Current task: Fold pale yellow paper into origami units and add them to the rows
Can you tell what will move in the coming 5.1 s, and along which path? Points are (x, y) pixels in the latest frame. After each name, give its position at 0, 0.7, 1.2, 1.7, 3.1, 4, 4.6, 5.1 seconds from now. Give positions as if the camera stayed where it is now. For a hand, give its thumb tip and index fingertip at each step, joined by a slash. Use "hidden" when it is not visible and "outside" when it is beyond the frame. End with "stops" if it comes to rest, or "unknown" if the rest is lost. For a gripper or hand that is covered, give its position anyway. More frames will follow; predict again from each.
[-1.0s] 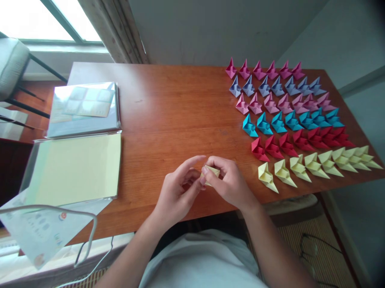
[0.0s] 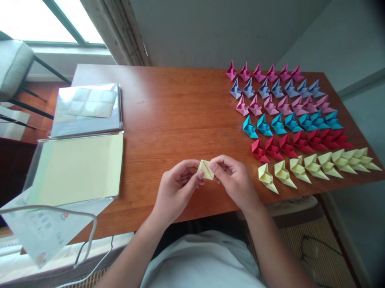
pale yellow origami boat: (206, 170) (205, 180) (206, 171) (203, 174) (201, 176) (201, 177) (201, 169) (199, 166)
left hand: (206, 175)/(204, 168) (208, 186)/(210, 187) (197, 175)/(208, 173) (203, 176)/(203, 170) (208, 182)/(201, 180) (206, 176)/(203, 182) (208, 179)/(204, 169) (206, 175)/(203, 171)
right hand: (209, 164)/(208, 172) (204, 171)/(206, 178) (210, 164)/(206, 164) (207, 179)/(203, 164) (202, 173)/(200, 175) (201, 173)/(201, 173) (209, 165)/(207, 168) (203, 171)/(203, 173)

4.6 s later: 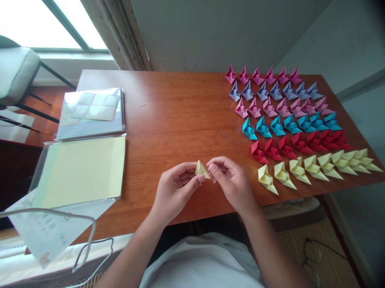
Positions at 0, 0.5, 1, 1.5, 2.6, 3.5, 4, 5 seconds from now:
pale yellow origami boat: (202, 170) (200, 167) (201, 170) (201, 169) (206, 178) (203, 166) (211, 177) (207, 170)
left hand: (208, 180)/(204, 170) (206, 176)/(203, 172) (204, 172)/(204, 171) (204, 174)/(205, 172) (206, 179)/(208, 184) (207, 176)/(204, 176) (207, 182)/(208, 187) (202, 174)/(206, 171)
right hand: (209, 167)/(207, 169) (203, 172)/(203, 174) (208, 167)/(204, 173) (204, 169)/(204, 170) (205, 168)/(207, 175) (203, 168)/(201, 170) (210, 179)/(211, 183) (215, 174)/(210, 172)

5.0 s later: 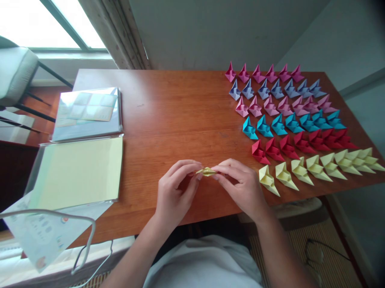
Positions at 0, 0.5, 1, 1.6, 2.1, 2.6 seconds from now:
left hand: (201, 176)/(206, 173) (202, 176)/(205, 177) (203, 177)/(207, 179) (198, 175)/(204, 176) (189, 170)/(191, 172) (189, 170)/(193, 171)
right hand: (214, 175)/(209, 173) (213, 178)/(208, 173) (212, 176)/(208, 177) (215, 174)/(210, 175) (228, 176)/(227, 179) (230, 174)/(226, 176)

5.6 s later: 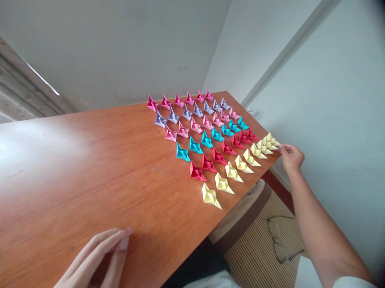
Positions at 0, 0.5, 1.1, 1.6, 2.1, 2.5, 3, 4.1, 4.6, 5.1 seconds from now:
pale yellow paper sheet: outside outside outside outside outside outside outside (107, 264) (130, 217) outside
right hand: (279, 144)/(284, 142) (292, 141)/(295, 139) outside outside outside outside outside (160, 244)/(149, 232) (154, 222)/(150, 213) (152, 223)/(147, 212)

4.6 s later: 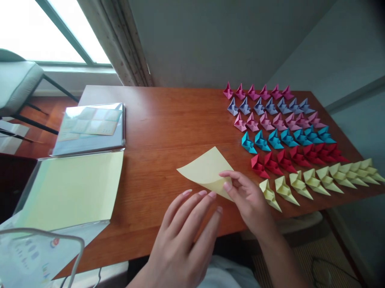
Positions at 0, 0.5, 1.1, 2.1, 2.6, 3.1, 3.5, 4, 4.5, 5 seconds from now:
pale yellow paper sheet: (209, 171) (193, 209) (184, 210) (192, 212) (190, 209) (190, 209) (189, 208) (198, 199) (201, 190) (202, 191)
left hand: (204, 228)/(221, 215) (153, 212)/(158, 187) (211, 259)/(212, 227) (206, 239)/(207, 210) (198, 232)/(205, 216) (197, 231)/(205, 215) (199, 233)/(206, 217) (189, 197)/(167, 154) (183, 183)/(176, 181) (183, 183)/(177, 186)
right hand: (224, 184)/(218, 176) (222, 184)/(216, 174) (212, 193)/(203, 184) (213, 195)/(212, 199) (219, 193)/(211, 186) (212, 210)/(209, 188) (212, 209)/(212, 210) (227, 203)/(226, 203) (223, 183)/(224, 168) (225, 186)/(224, 171)

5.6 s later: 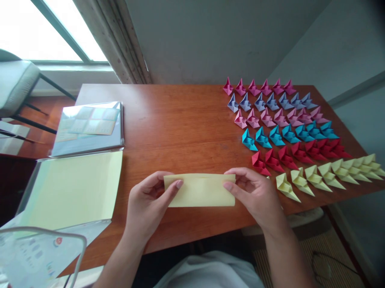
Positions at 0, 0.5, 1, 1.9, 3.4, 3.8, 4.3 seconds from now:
left hand: (183, 182)/(177, 184) (187, 187)/(181, 182) (186, 186)/(182, 190) (185, 185)/(178, 185) (182, 183)/(176, 192) stops
right hand: (223, 183)/(224, 176) (227, 178)/(227, 181) (227, 178)/(227, 182) (230, 179)/(230, 180) stops

